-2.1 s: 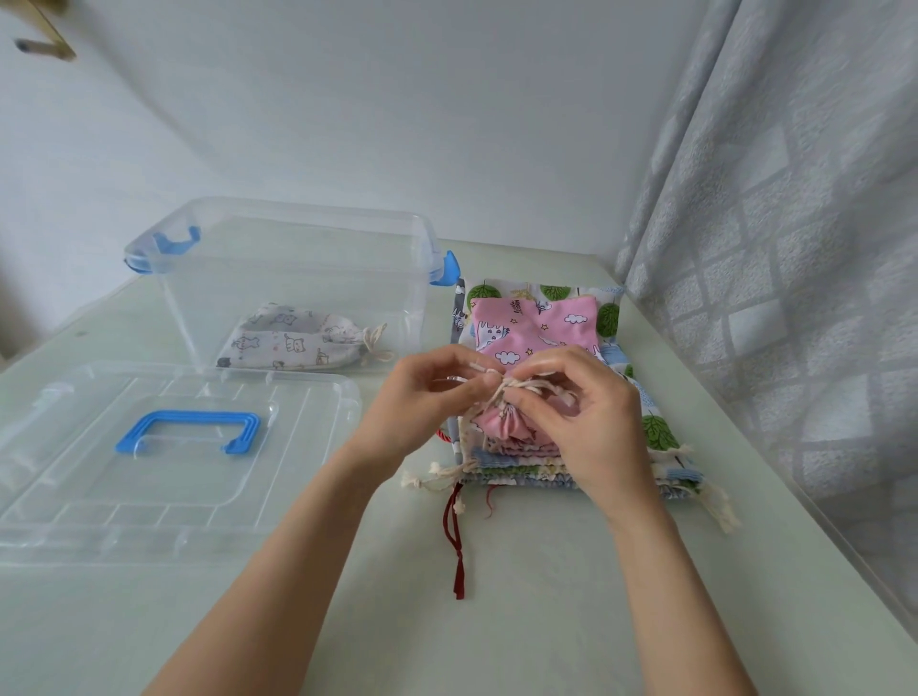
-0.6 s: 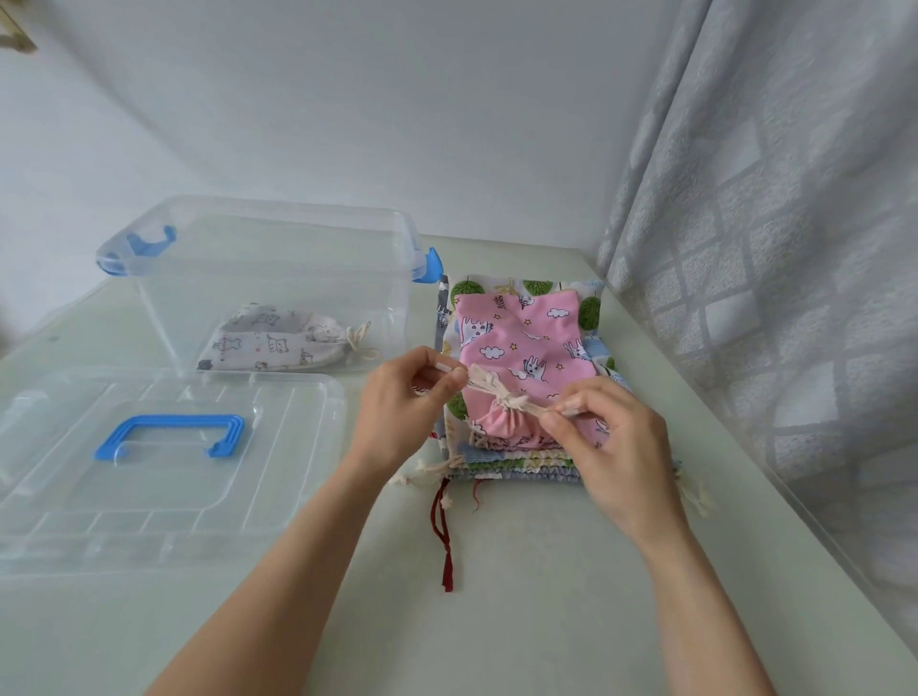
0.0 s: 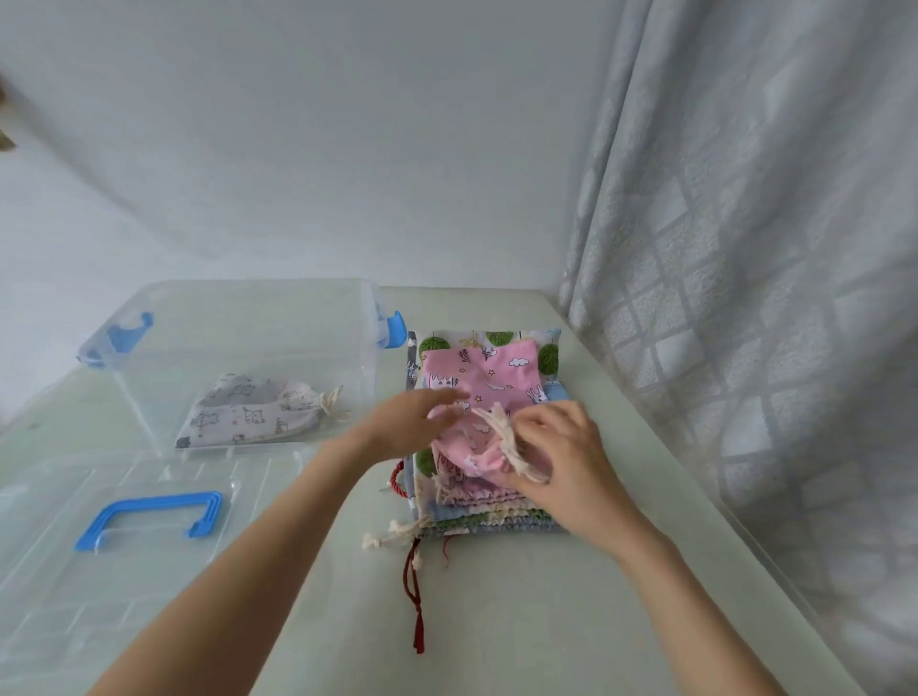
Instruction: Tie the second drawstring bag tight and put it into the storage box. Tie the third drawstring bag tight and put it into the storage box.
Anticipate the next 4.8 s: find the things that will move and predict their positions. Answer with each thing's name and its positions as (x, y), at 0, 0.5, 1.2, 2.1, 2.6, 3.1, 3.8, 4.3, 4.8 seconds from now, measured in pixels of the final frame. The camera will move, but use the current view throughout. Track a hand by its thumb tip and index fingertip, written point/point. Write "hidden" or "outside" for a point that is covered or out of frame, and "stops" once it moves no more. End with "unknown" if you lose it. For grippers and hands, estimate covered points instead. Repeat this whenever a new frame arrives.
small pink cartoon-print drawstring bag: (470, 425) (489, 409) (249, 382) stops
larger pink cartoon-print drawstring bag: (491, 373) (491, 373) (491, 373) (494, 417) (486, 402) (479, 410) stops
left hand: (461, 409)/(470, 394) (426, 363)/(436, 361) (168, 291)/(164, 289) (437, 495)/(441, 492) (372, 421)/(383, 431) (386, 427)/(394, 445) (434, 487)/(434, 468) (431, 470)/(431, 475) (384, 442)/(409, 437)
right hand: (488, 471)/(498, 443) (548, 448)/(556, 429) (287, 315)/(284, 296) (590, 491)/(571, 470) (573, 479)/(573, 474) (573, 409)/(565, 423) (502, 479)/(509, 472) (512, 473)/(523, 482) (530, 468)/(524, 460)

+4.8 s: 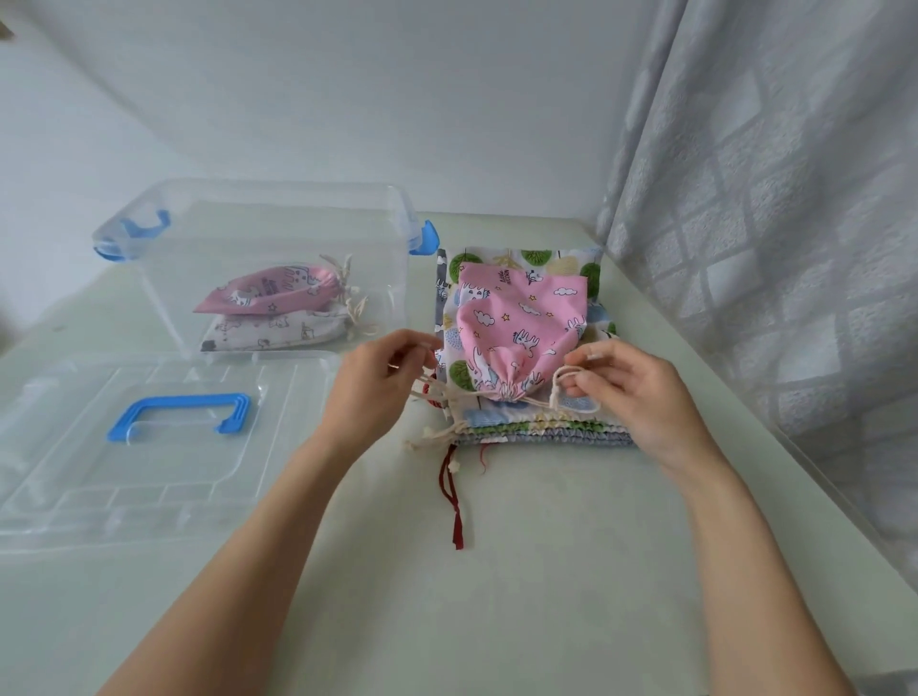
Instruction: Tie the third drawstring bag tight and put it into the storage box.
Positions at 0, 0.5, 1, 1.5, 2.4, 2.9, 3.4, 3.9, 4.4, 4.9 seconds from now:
larger pink cartoon-print drawstring bag: (519, 326) (508, 314) (507, 310) (519, 308) (510, 317) (512, 316) (511, 333) (509, 327) stops
left hand: (416, 347)/(442, 343) (433, 403)/(426, 382) (448, 349)/(443, 358) (485, 385)/(497, 358) (496, 357)/(497, 364) (373, 295)/(374, 308) (453, 348)/(449, 349) (466, 393)/(462, 394) (470, 381)/(460, 385) (477, 386)/(474, 404)
right hand: (573, 377)/(569, 366) (488, 325)/(487, 329) (465, 362)/(466, 347) (483, 372)/(476, 366) (510, 353)/(504, 337) (563, 329)/(559, 328) (593, 408)/(561, 381) (511, 387)/(512, 390) (536, 347)/(557, 382) (519, 346)/(503, 341)

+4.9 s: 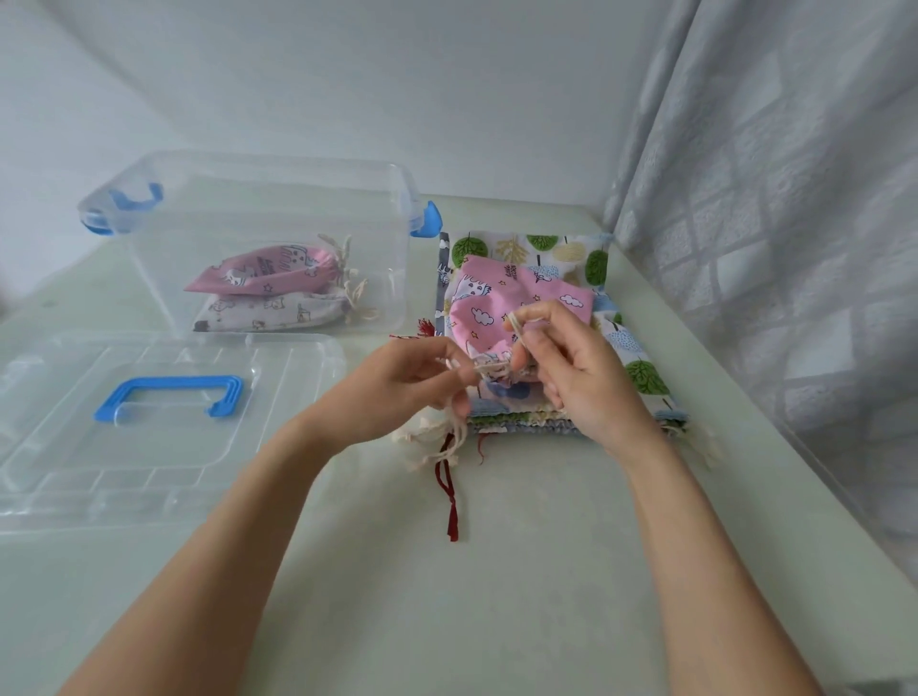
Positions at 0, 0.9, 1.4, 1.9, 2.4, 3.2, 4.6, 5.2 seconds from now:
larger pink cartoon-print drawstring bag: (514, 310) (517, 311) (518, 309) (517, 308) (516, 313) (496, 318) (497, 318) (490, 326)
left hand: (479, 375)/(475, 392) (485, 387)/(502, 351) (467, 351)/(468, 348) (490, 382)/(485, 351) (497, 356)/(500, 353) (481, 358)/(474, 354) (483, 356)/(493, 343) (428, 324)/(449, 321)
right hand: (524, 334)/(507, 329) (475, 354)/(475, 364) (484, 348)/(486, 375) (486, 347)/(481, 365) (494, 371)/(495, 357) (502, 333)/(497, 324) (498, 348)/(498, 344) (501, 339)/(516, 346)

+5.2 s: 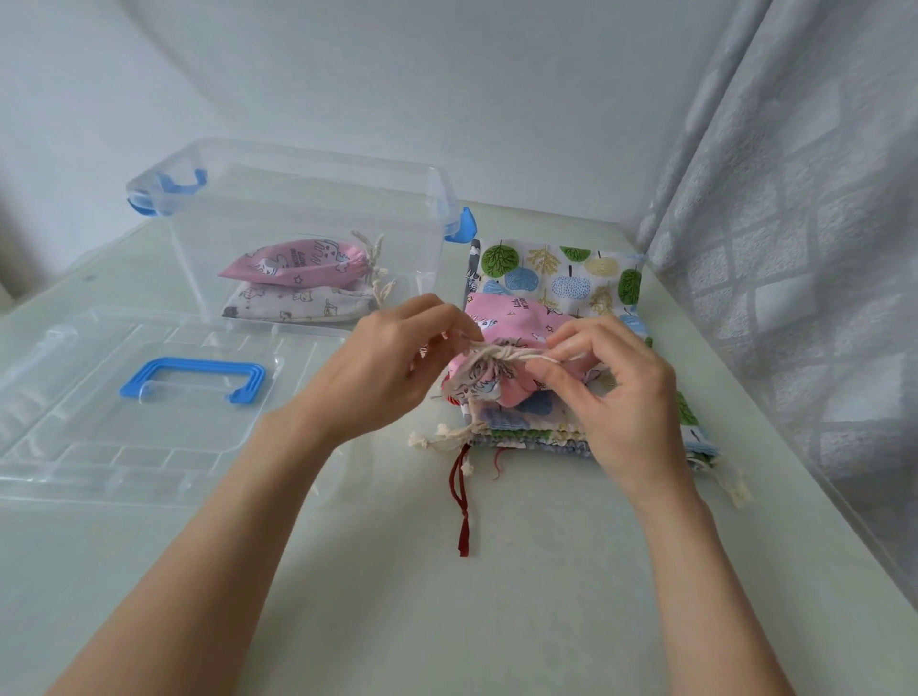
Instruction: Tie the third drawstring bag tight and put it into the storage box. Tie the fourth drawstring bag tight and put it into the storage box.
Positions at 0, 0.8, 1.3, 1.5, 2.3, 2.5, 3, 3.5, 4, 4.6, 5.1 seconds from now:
larger pink cartoon-print drawstring bag: (516, 337) (541, 349) (530, 357) (529, 365) (523, 373) (524, 332) (333, 183) (296, 257) stops
tree-print drawstring bag: (567, 294) (567, 294) (567, 294) (567, 294) (567, 294) (567, 294) (567, 294) (567, 294) (583, 344) (585, 353) (596, 341)
left hand: (457, 331)/(479, 330) (532, 383)/(536, 394) (500, 417)/(502, 421) (510, 446)/(520, 451) (548, 332)/(529, 327) (534, 252)/(529, 263) (252, 92)/(265, 54) (395, 202)/(398, 158) (476, 450)/(479, 414) (460, 433)/(461, 422) (439, 380)/(449, 387)
right hand: (531, 353)/(546, 362) (588, 448)/(605, 464) (589, 470)/(599, 480) (583, 480)/(603, 448) (593, 399)/(596, 371) (628, 343)/(629, 313) (414, 140)/(401, 135) (496, 236)/(461, 207) (691, 463)/(701, 415) (739, 442)/(733, 434) (735, 443)/(727, 444)

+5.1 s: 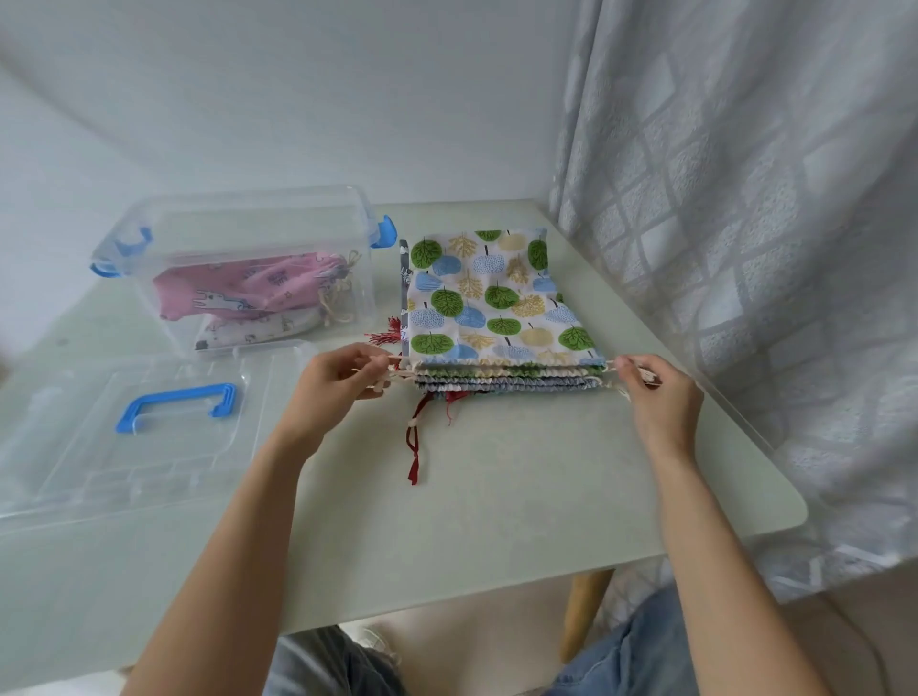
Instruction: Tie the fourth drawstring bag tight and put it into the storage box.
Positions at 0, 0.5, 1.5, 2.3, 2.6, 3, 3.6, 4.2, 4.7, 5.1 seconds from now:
tree-print drawstring bag: (491, 304) (495, 305) (492, 288) (484, 290) (487, 293) (487, 292) (487, 290) (473, 269) (473, 278) (483, 280)
left hand: (387, 360)/(396, 363) (402, 398)/(408, 386) (366, 292)/(365, 319) (399, 344)/(397, 347) (413, 353)/(411, 354) (429, 347)/(430, 337) (462, 352)/(455, 367) (417, 277)/(427, 273) (445, 307)/(456, 290) (457, 281)/(460, 278)
right hand: (621, 359)/(618, 362) (611, 364)/(609, 359) (648, 289)/(643, 315) (571, 338)/(582, 354) (572, 354)/(573, 367) (537, 362)/(534, 351) (560, 353)/(564, 355) (450, 325)/(442, 309) (481, 302)/(478, 300) (501, 294)/(503, 291)

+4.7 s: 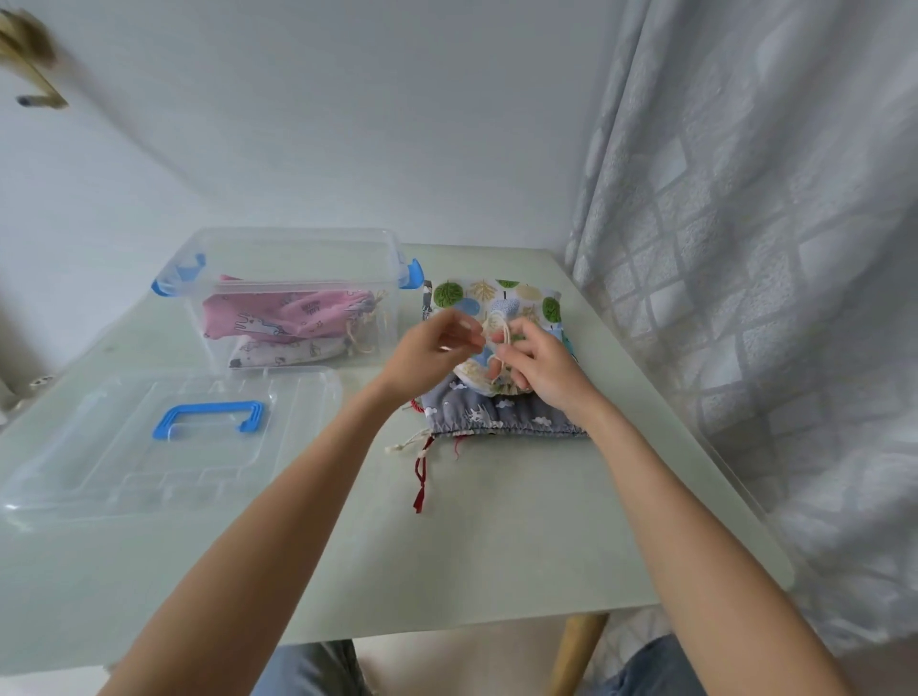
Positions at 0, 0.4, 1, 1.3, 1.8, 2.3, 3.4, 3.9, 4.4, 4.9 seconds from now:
left hand: (463, 349)/(474, 335) (477, 327)/(480, 325) (503, 354)/(519, 350) (502, 369)/(505, 372) (464, 320)/(472, 328) (469, 318)/(470, 337) (479, 403)/(466, 394) (458, 387)/(459, 392) (451, 373)/(450, 375) (441, 369)/(448, 393)
right hand: (497, 348)/(494, 346) (515, 342)/(518, 340) (528, 356)/(523, 331) (518, 361)/(512, 354) (539, 350)/(545, 344) (536, 355)/(531, 355) (530, 419)/(531, 402) (552, 430)/(559, 399) (530, 391)/(532, 400) (498, 338)/(482, 343)

